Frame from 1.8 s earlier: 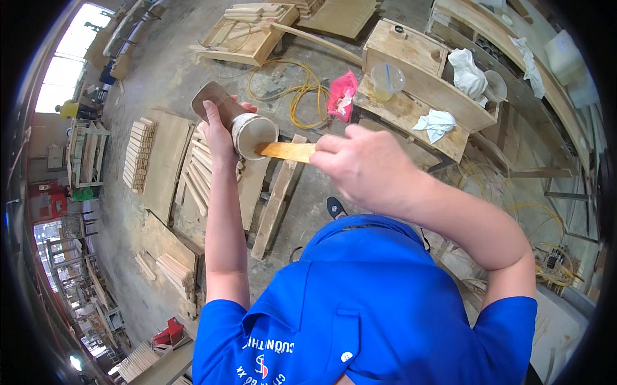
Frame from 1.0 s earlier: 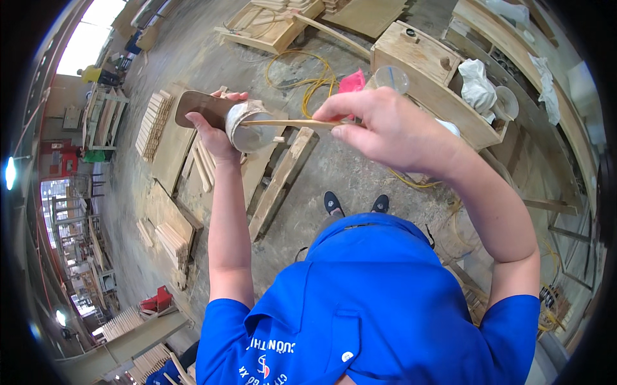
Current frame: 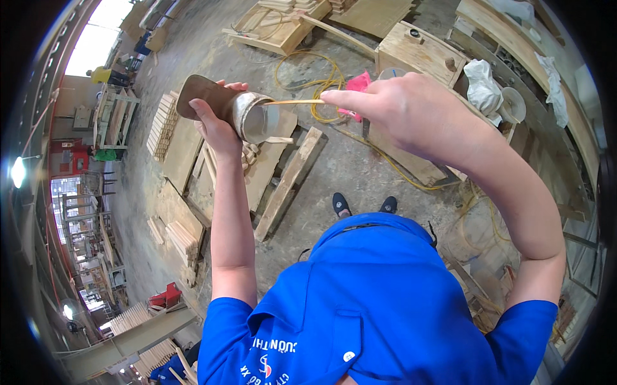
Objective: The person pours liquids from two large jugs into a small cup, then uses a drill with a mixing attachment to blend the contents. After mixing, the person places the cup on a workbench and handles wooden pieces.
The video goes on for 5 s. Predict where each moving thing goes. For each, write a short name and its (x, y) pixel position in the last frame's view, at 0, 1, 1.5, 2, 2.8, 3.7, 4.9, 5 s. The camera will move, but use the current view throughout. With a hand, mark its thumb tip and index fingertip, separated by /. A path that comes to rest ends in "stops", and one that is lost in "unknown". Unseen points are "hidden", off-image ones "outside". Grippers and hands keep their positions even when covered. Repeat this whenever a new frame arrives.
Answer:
small brown cup with flat wooden base: (236, 111) (205, 96) (168, 77) (146, 83) (252, 140) (267, 172) (274, 152) (274, 146)
flat wooden stirring stick: (316, 102) (298, 140) (294, 159) (281, 177) (369, 86) (372, 107) (365, 86) (359, 83)
left hand: (188, 103)/(223, 84) (144, 95)/(185, 62) (88, 127)/(135, 44) (92, 160)/(96, 81) (228, 146)/(243, 133) (247, 170)/(259, 168) (255, 144)/(269, 145) (255, 139)/(268, 139)
right hand: (382, 116)/(341, 102) (349, 167)/(322, 135) (344, 186)/(311, 145) (339, 201)/(284, 174) (384, 91)/(375, 87) (365, 118)/(370, 117) (359, 83)/(363, 84) (362, 75)/(364, 78)

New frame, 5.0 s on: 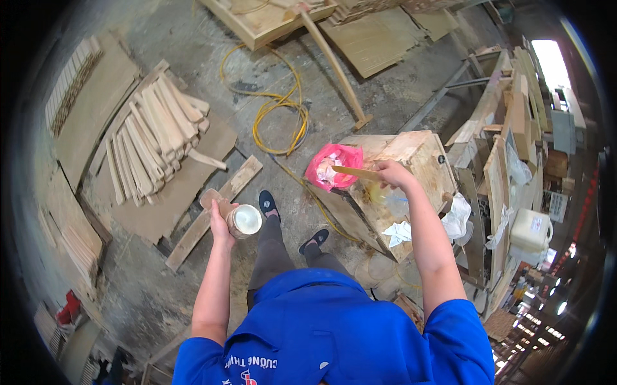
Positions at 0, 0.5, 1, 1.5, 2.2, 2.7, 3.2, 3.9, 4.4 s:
small brown cup with flat wooden base: (238, 217) (275, 195) (349, 208) (346, 228) (436, 235) (460, 259) (475, 261) (478, 263) (483, 279)
flat wooden stirring stick: (362, 173) (395, 215) (472, 253) (461, 248) stops
white translucent plastic jug: hidden (530, 256) (530, 256) (530, 256) (530, 256) (530, 256) (530, 256) (522, 274) (517, 285)
left hand: (212, 200)/(227, 199) (254, 169)/(273, 173) (340, 193)/(359, 194) (342, 216)/(355, 208) (443, 223)/(449, 224) (468, 250)/(472, 246) (483, 252)/(484, 251) (486, 252)/(484, 255) (489, 267)/(488, 271)
right hand: (377, 177)/(373, 174) (414, 241)/(407, 228) (476, 267)/(476, 262) (464, 262)/(464, 258) (502, 287)/(498, 287) (549, 254)/(548, 253) (547, 244)/(548, 240) (535, 272)/(536, 269) (525, 285)/(522, 284)

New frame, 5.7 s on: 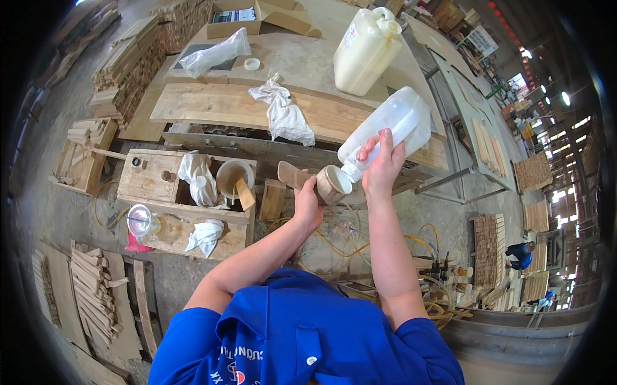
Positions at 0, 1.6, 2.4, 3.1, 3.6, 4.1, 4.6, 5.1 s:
small brown cup with flat wooden base: (324, 183) (317, 181) (321, 178) (324, 172) (334, 157) (365, 129) (350, 147) (264, 177)
white translucent plastic jug: (388, 133) (379, 136) (379, 134) (381, 133) (393, 124) (411, 107) (422, 106) (425, 75)
left hand: (315, 177)/(308, 170) (307, 177)/(302, 168) (313, 174)/(307, 164) (315, 169)/(307, 162) (333, 153)/(315, 143) (354, 123)/(343, 113) (340, 137)/(338, 124) (249, 173)/(245, 160)
right hand: (388, 130)/(381, 132) (380, 136)/(373, 137) (391, 126)/(383, 127) (384, 124)/(377, 126) (408, 103)/(400, 104) (447, 73)/(437, 70) (452, 68)/(447, 71) (445, 34)/(433, 42)

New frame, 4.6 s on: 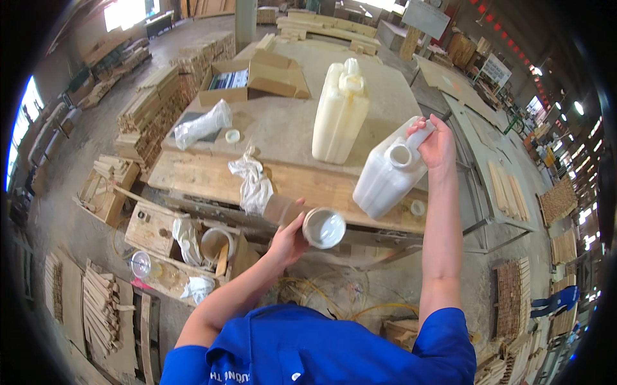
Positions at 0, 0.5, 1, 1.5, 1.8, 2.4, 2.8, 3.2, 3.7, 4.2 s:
small brown cup with flat wooden base: (314, 224) (233, 249) (248, 242) (255, 265) (267, 269) (283, 291) (284, 271) (295, 269) stops
white translucent plastic jug: (393, 171) (407, 128) (403, 121) stops
cream-yellow plastic jug: (340, 113) (340, 113) (340, 113) (338, 116) (342, 141) (324, 180) (315, 196) (320, 201) (319, 201) hidden
left hand: (302, 214)/(304, 199) (218, 245)/(217, 232) (235, 237)/(235, 223) (243, 259)/(246, 245) (254, 262)/(259, 249) (272, 283)/(276, 273) (274, 265)/(276, 254) (284, 264)/(286, 255) stops
right hand: (432, 115)/(425, 120) (428, 71)/(416, 85) (344, 53)/(352, 54) (347, 71)/(353, 66) (357, 118)/(363, 114) (335, 181)/(329, 190) (314, 227)/(309, 237) (324, 236)/(317, 243) (325, 238)/(317, 244) unknown

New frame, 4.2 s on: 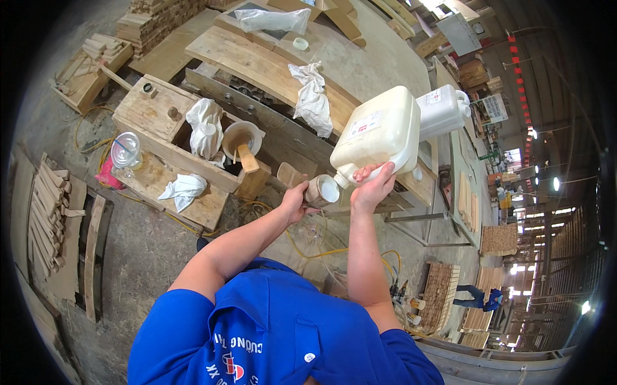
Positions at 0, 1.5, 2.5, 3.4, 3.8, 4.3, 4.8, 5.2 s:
small brown cup with flat wooden base: (314, 189) (316, 187) (315, 180) (313, 180) (310, 183) (312, 181) (319, 179) (324, 169)
left hand: (307, 181)/(309, 175) (309, 181)/(309, 175) (307, 175)/(304, 167) (306, 174)/(305, 167) (300, 174)/(301, 169) (304, 174)/(303, 168) (312, 176)/(306, 169) (319, 166)/(309, 156)

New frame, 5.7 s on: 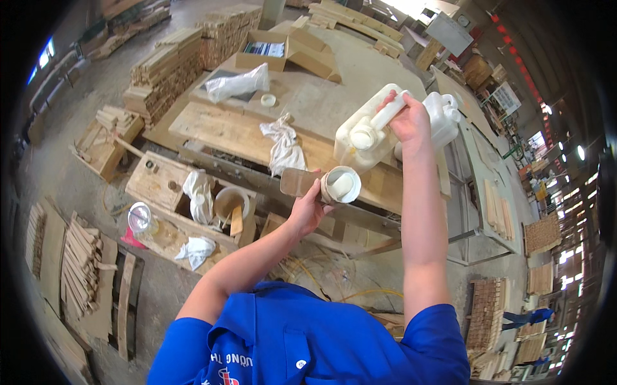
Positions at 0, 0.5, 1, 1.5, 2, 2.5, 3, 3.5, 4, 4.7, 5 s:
small brown cup with flat wooden base: (331, 185) (312, 187) (291, 195) (282, 224) (257, 322) outside outside outside outside outside outside
cream-yellow plastic jug: (370, 130) (373, 117) (382, 104) (382, 104) (382, 104) (382, 104) (382, 104) hidden hidden hidden hidden
left hand: (316, 181)/(320, 170) (304, 181)/(308, 171) (283, 188)/(288, 178) (277, 201)/(296, 210) (267, 309)/(272, 325) outside outside outside outside outside outside
right hand: (402, 94)/(394, 91) (402, 69)/(395, 70) (421, 59)/(415, 65) (378, 206)/(372, 206) (266, 330)/(261, 328) outside outside outside outside outside outside

